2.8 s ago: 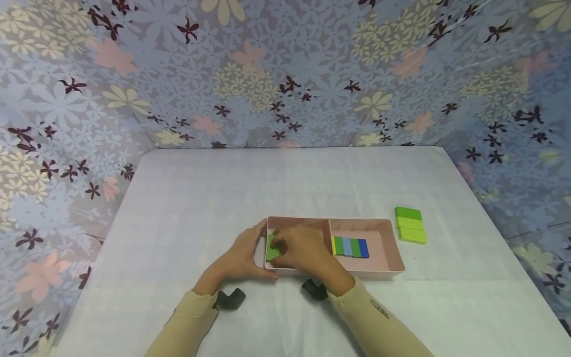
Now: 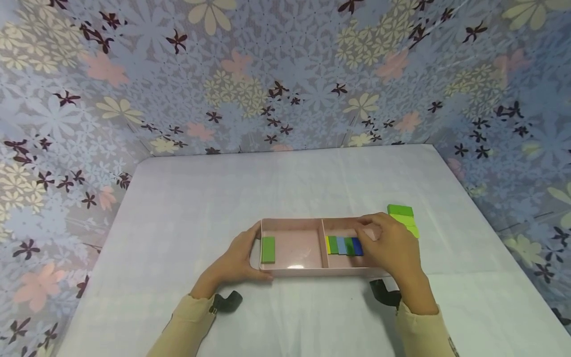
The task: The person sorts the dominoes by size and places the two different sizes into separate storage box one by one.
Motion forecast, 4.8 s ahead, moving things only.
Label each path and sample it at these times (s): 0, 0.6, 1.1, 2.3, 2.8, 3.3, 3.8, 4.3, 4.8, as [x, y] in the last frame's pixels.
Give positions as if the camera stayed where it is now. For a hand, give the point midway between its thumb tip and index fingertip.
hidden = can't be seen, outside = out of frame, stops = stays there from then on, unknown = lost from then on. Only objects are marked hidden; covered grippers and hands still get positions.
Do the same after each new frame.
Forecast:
lime green domino: [408, 231] [408, 231] [408, 231] [404, 231] [404, 231] [404, 230] [406, 224] [398, 218] [379, 220]
right hand: [363, 225] [384, 222] [402, 221] [404, 229] [406, 229] [407, 229] [409, 220] [402, 216] [380, 221]

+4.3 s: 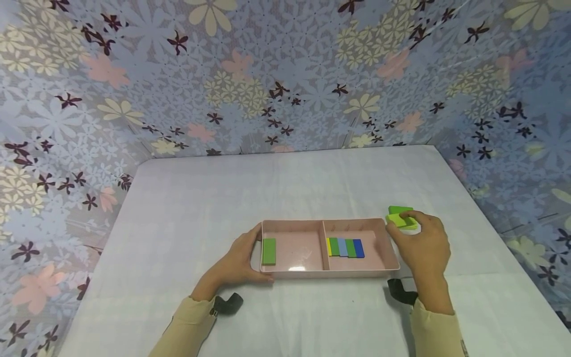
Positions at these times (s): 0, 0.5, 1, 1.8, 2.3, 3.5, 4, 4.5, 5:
lime green domino: [400, 219] [380, 221] [360, 226] [327, 234] [309, 236] [284, 248] stops
right hand: [403, 218] [381, 223] [362, 231] [331, 241] [313, 244] [286, 256] stops

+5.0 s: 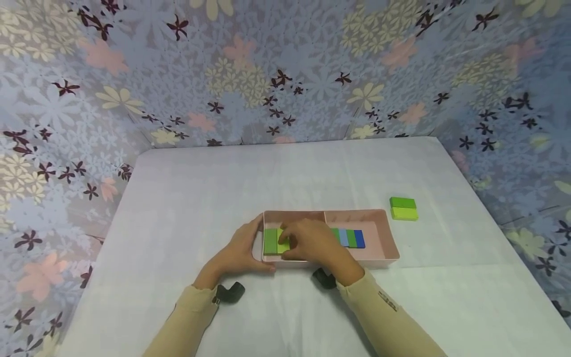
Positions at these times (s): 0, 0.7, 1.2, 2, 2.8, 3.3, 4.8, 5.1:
right hand: [288, 250] [300, 229] [334, 214] [380, 209] [407, 211] stops

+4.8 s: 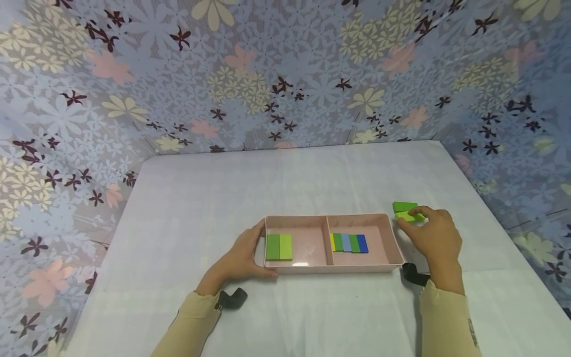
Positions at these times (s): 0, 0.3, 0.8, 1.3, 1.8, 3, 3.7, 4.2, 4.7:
lime green domino: [410, 215] [409, 212] [390, 209] [369, 213] [343, 220] [298, 238] [296, 239] [296, 243] [296, 244]
right hand: [411, 217] [412, 214] [393, 214] [374, 219] [350, 227] [306, 245] [301, 247] [302, 251] [301, 253]

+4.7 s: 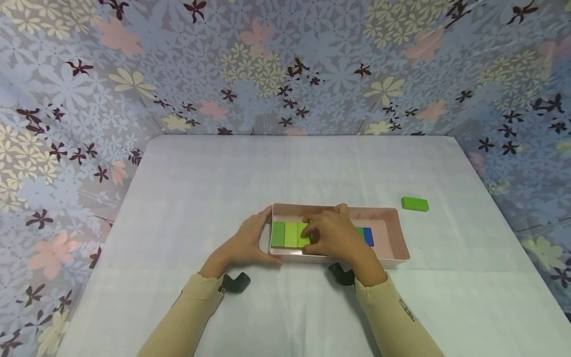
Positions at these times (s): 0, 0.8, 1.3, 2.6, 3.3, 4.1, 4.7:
right hand: [309, 245] [308, 244] [323, 222] [377, 212] [409, 207] [426, 205] [419, 205]

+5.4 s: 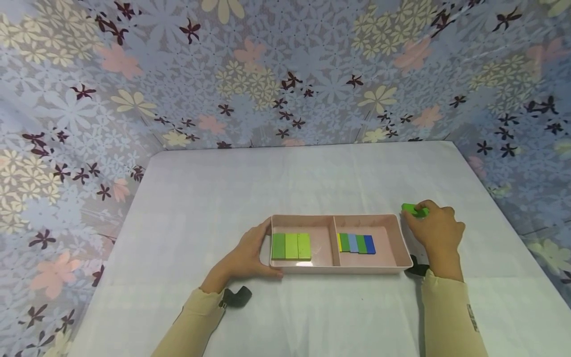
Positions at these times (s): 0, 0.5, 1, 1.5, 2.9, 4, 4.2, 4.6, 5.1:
bright green domino: [415, 210] [415, 212] [410, 207] [410, 207] [354, 219] [323, 235] [323, 237] [318, 242] [315, 244]
right hand: [417, 210] [418, 212] [414, 210] [415, 212] [361, 229] [331, 245] [331, 247] [323, 252] [323, 253]

